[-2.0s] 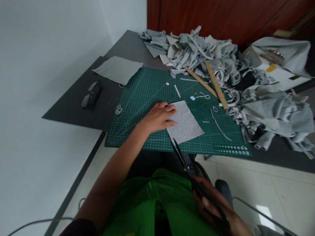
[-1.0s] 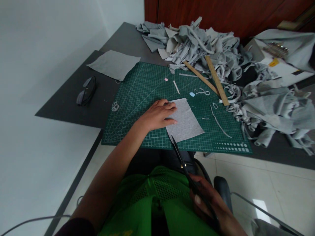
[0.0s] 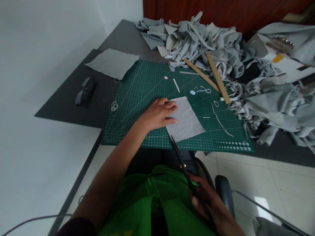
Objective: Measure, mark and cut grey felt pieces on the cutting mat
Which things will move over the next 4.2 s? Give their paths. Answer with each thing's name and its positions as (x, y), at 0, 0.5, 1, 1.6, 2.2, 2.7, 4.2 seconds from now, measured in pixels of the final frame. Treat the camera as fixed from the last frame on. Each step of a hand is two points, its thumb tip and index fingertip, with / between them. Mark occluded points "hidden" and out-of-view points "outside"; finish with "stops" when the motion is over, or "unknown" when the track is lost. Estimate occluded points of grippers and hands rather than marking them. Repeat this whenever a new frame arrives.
black tailor's scissors: (185, 170) (185, 172) (185, 171) (185, 171) (185, 172) (184, 165) (182, 163)
left hand: (176, 122)/(179, 112) (176, 122)/(179, 112) (176, 122)/(179, 112) (175, 122)/(178, 112) (175, 121)/(178, 112) (173, 119)/(175, 113) (172, 114)/(170, 109)

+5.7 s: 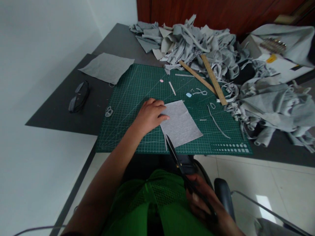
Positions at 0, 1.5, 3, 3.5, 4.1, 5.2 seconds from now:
black tailor's scissors: (180, 169) (177, 162) (176, 155) (175, 155) (175, 155) (174, 150)
left hand: (168, 118)/(167, 114) (166, 115)/(162, 110) (164, 115)/(163, 112) (162, 112)/(163, 111) (159, 111)/(161, 112) (159, 111)/(162, 112)
right hand: (195, 190)/(186, 180) (186, 180)/(181, 172) (186, 171)/(181, 168) (185, 169)/(180, 166) (184, 171)/(179, 167) (182, 164)/(178, 164)

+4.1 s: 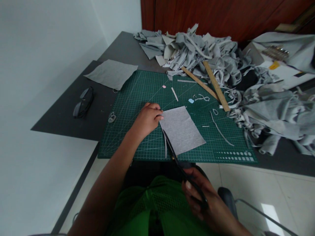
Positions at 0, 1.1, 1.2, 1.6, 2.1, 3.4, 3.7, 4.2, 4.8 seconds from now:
black tailor's scissors: (178, 163) (176, 158) (176, 157) (176, 157) (175, 157) (176, 158) (177, 157) (178, 158) (179, 160)
right hand: (187, 181)/(182, 175) (185, 173)/(181, 172) (185, 172)/(181, 171) (184, 172)/(180, 170) (183, 172)/(180, 169) (188, 174)/(184, 172) (187, 172)/(185, 172) (189, 174)/(184, 171) (194, 177)/(187, 174)

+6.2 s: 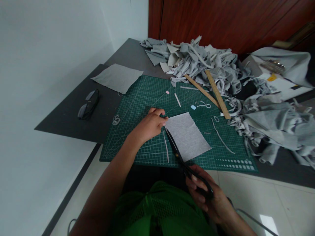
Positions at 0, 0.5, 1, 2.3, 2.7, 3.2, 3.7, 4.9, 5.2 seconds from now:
black tailor's scissors: (181, 161) (181, 161) (181, 160) (181, 158) (181, 157) (180, 155) (179, 155) (185, 165) (187, 166)
right hand: (193, 175)/(189, 173) (193, 176)/(189, 172) (193, 175)/(189, 173) (192, 172)/(189, 169) (192, 171)/(190, 170) (192, 168)/(189, 166) (189, 168)/(187, 166) (199, 182)/(194, 178) (198, 184)/(195, 180)

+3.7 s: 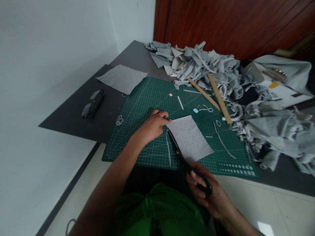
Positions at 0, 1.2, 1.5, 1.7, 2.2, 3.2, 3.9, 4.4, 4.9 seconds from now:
black tailor's scissors: (181, 157) (187, 168) (188, 168) (190, 172) (192, 173) (195, 164) (195, 167) (203, 174) (199, 182)
light grey felt square: (190, 138) (191, 139) (191, 135) (185, 128) (186, 127) (167, 113) (165, 119) (165, 125) (166, 130)
thin grey felt offcut strip: (168, 149) (168, 149) (167, 145) (166, 140) (166, 140) (203, 131) stops
left hand: (160, 123)/(172, 125) (164, 125)/(176, 125) (169, 128)/(173, 126) (162, 120)/(169, 120) (166, 122)/(165, 123) (158, 122)/(157, 124) (164, 139)/(164, 129) (172, 148)/(169, 140) (180, 148)/(174, 146)
right hand: (192, 171)/(189, 168) (201, 186)/(195, 182) (201, 188)/(197, 183) (202, 195)/(198, 188) (200, 193)/(197, 187) (201, 182)/(199, 177) (206, 188)/(202, 181) (213, 194)/(208, 188) unknown

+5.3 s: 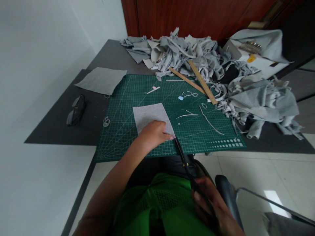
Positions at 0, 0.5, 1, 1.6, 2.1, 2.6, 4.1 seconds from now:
black tailor's scissors: (187, 169) (186, 166) (186, 166) (186, 166) (199, 155) (190, 147) (186, 158)
light grey felt square: (153, 122) (153, 122) (153, 122) (153, 122) (153, 124) (155, 125) (155, 128)
left hand: (171, 138)/(163, 136) (171, 138)/(164, 136) (171, 138)/(164, 136) (172, 139)/(164, 136) (168, 132)/(164, 136) (145, 111)/(145, 109) (173, 141)/(166, 113)
right hand: (195, 191)/(193, 187) (191, 186)/(190, 184) (192, 187)/(191, 185) (192, 187)/(191, 185) (207, 168)/(206, 167) (195, 163)/(197, 159) (193, 175)/(194, 174)

